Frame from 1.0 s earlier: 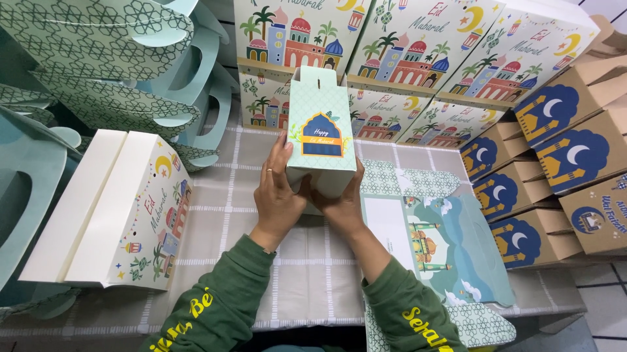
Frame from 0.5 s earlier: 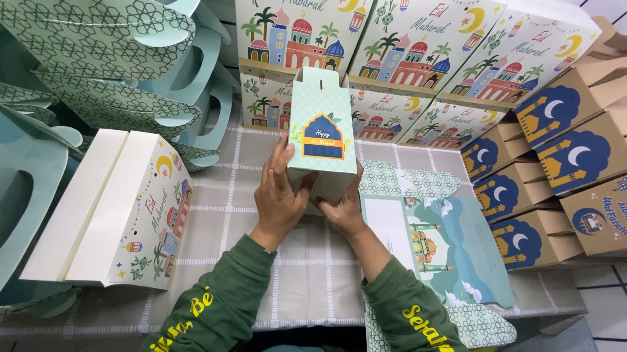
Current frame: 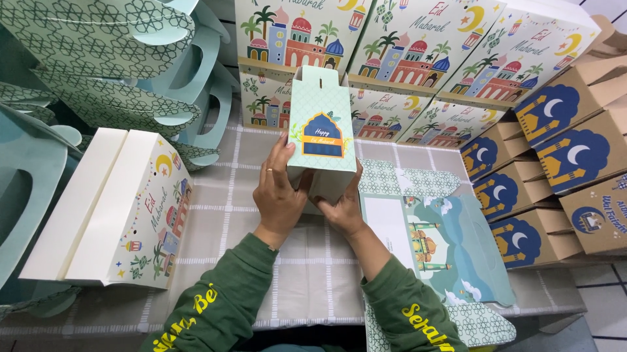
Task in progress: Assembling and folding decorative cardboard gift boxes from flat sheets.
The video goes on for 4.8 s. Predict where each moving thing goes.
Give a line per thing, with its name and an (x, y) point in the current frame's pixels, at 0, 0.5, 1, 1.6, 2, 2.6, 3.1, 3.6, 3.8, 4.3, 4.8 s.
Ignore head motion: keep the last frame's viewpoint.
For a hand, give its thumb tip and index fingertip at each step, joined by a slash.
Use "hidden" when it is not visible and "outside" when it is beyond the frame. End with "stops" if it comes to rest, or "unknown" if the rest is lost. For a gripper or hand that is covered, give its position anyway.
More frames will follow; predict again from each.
mint and white Eid Mubarak gift box: (321, 137) (322, 138) (320, 137) (324, 143) (319, 176) (283, 166) (313, 156) (312, 154) (310, 150) (314, 156) (313, 170)
left hand: (311, 169)/(292, 150) (313, 167)/(293, 150) (317, 172)/(290, 149) (287, 153)/(283, 135) (280, 190)/(286, 152) (258, 150)/(257, 126) (246, 158)/(245, 159) (286, 145)/(281, 128) (294, 154)/(292, 138) (314, 168)/(310, 170) (279, 179)/(275, 176)
right hand: (314, 198)/(347, 153) (314, 194)/(348, 153) (313, 194)/(348, 153) (367, 172)/(357, 143) (361, 205)/(355, 175) (284, 251)/(314, 177) (372, 178)/(351, 167) (354, 159)/(353, 142) (335, 155)/(342, 145) (327, 173)/(328, 174) (345, 184)/(350, 186)

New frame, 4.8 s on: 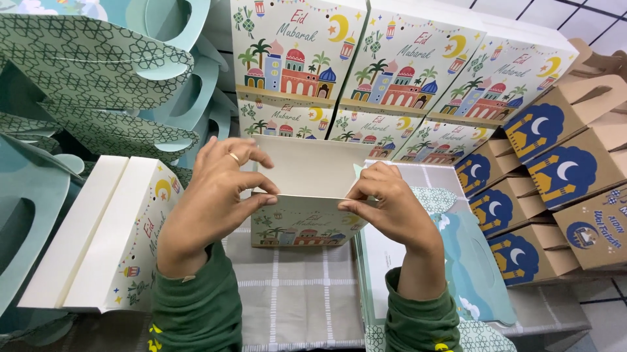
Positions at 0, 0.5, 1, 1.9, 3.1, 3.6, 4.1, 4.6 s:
mint and white Eid Mubarak gift box: (308, 192) (312, 189) (308, 197) (313, 215) (315, 222) (316, 247) (313, 262) (318, 189)
left hand: (275, 202)/(270, 199) (262, 198)/(266, 190) (259, 208)/(261, 213) (270, 162)/(280, 161) (262, 188)/(281, 179) (275, 212)/(287, 208) (296, 216)/(306, 215) (277, 179)/(276, 142)
right hand: (339, 205)/(344, 207) (360, 204)/(354, 200) (359, 211)/(358, 208) (358, 178)/(346, 172) (351, 206)/(345, 183) (344, 217)/(334, 213) (344, 221)/(325, 211) (362, 179)/(367, 148)

